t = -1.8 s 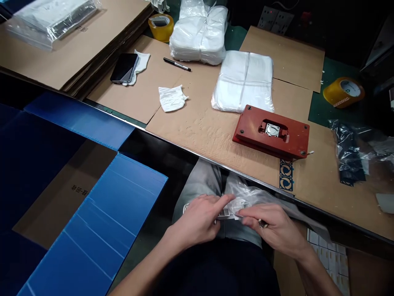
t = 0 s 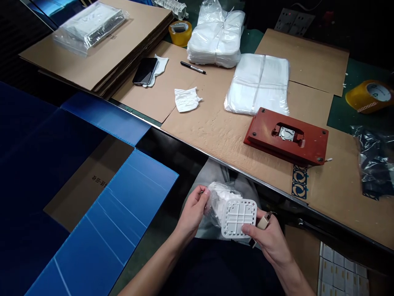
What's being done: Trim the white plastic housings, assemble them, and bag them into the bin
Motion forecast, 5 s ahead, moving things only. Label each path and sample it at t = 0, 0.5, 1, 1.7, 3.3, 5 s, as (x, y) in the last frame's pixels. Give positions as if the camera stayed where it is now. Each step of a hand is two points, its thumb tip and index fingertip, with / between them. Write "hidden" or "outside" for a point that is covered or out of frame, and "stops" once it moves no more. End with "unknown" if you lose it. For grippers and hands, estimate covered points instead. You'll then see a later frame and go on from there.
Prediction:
white plastic housing with metal insert: (233, 214) (229, 202) (214, 213) (206, 195) (121, 166) hidden
clear plastic bag: (219, 201) (229, 199) (214, 216) (217, 202) (123, 165) hidden
cream-handled trimming knife: (263, 223) (255, 216) (242, 237) (263, 224) hidden hidden
left hand: (210, 189)/(210, 198) (232, 221)/(225, 235) (211, 192)/(221, 200) (208, 194)/(196, 175) (117, 153)/(115, 153) unknown
right hand: (242, 224)/(237, 210) (236, 214)/(233, 211) (222, 241)/(217, 233) (248, 218)/(244, 207) unknown

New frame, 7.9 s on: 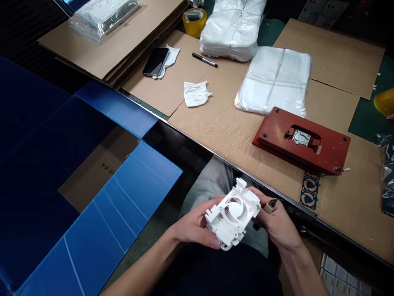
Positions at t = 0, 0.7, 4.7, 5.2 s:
cream-handled trimming knife: (270, 206) (272, 205) (266, 228) (265, 206)
white plastic housing: (233, 215) (243, 221) (185, 193) (197, 193)
left hand: (219, 256)/(238, 202) (231, 266)/(246, 213) (180, 240)/(204, 192) (171, 176)/(206, 170)
right hand: (246, 206)/(237, 203) (247, 211)/(241, 201) (267, 235)/(246, 215) (269, 209)/(262, 208)

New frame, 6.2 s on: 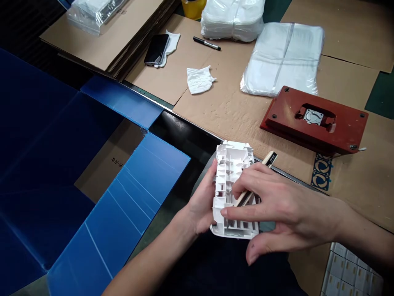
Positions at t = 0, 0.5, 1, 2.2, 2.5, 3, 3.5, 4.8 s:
cream-handled trimming knife: (254, 181) (257, 181) (261, 171) (260, 191) (260, 193) (262, 191) (255, 190) (297, 168)
white plastic housing: (234, 189) (233, 189) (220, 176) (194, 155) (193, 155) (192, 156) (190, 156) (238, 193)
left hand: (220, 160)/(253, 168) (220, 159)/(252, 167) (204, 159)/(232, 157) (214, 162)/(193, 138) (215, 166)/(188, 137) (215, 166)/(186, 138) (211, 163)/(188, 138) (213, 170)/(230, 171)
right hand: (249, 260)/(224, 220) (247, 246)/(228, 216) (256, 189)/(240, 180) (245, 189)/(247, 170) (244, 189)/(245, 174) (244, 187)/(247, 172) (235, 200)/(244, 177) (284, 177)/(271, 159)

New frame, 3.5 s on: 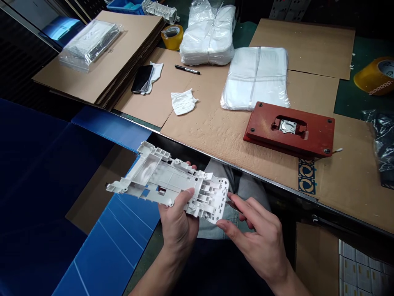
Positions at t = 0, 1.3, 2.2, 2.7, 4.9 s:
cream-handled trimming knife: (239, 209) (275, 183) (289, 172) (255, 194) (338, 243)
white plastic housing: (174, 183) (221, 215) (222, 245) (224, 239) (257, 222)
left hand: (194, 187)/(172, 165) (195, 195)/(214, 192) (195, 203)/(243, 235) (202, 206)/(240, 227) (242, 202)/(263, 195)
right hand: (221, 222)/(228, 196) (265, 192)/(251, 175) (249, 214)/(241, 189) (240, 202)/(241, 197) (329, 234)/(331, 238)

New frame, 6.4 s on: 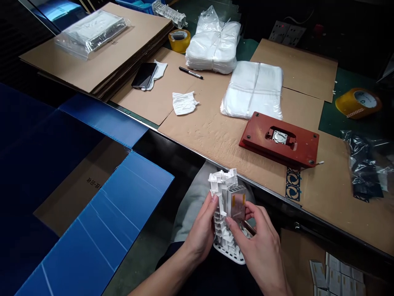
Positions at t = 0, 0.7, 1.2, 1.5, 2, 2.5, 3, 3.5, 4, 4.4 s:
cream-handled trimming knife: (249, 227) (251, 230) (252, 229) (261, 218) (250, 221) (251, 225) (243, 252) (244, 250) (240, 252) (251, 231)
white plastic housing: (224, 215) (225, 215) (226, 221) (226, 225) (228, 233) (223, 228) (221, 250) stops
metal plate with yellow strips: (237, 206) (234, 206) (233, 208) (229, 211) (229, 219) (226, 217) (222, 238) (223, 237) (222, 238) (225, 237)
left hand: (218, 194)/(224, 184) (217, 194)/(222, 183) (215, 193)/(224, 188) (211, 193)/(229, 195) (214, 195)/(237, 203) (225, 218)/(218, 195) (234, 266)/(227, 226) (236, 262)/(224, 223) (233, 268)/(223, 226) (235, 262)/(223, 224)
right hand: (231, 218)/(242, 205) (235, 221)/(238, 204) (241, 217)/(233, 210) (237, 215)/(240, 199) (239, 226)/(226, 208) (231, 225)/(225, 211) (227, 252)/(224, 226) (228, 251)/(223, 229) (226, 251)/(222, 231) (237, 229)/(231, 215)

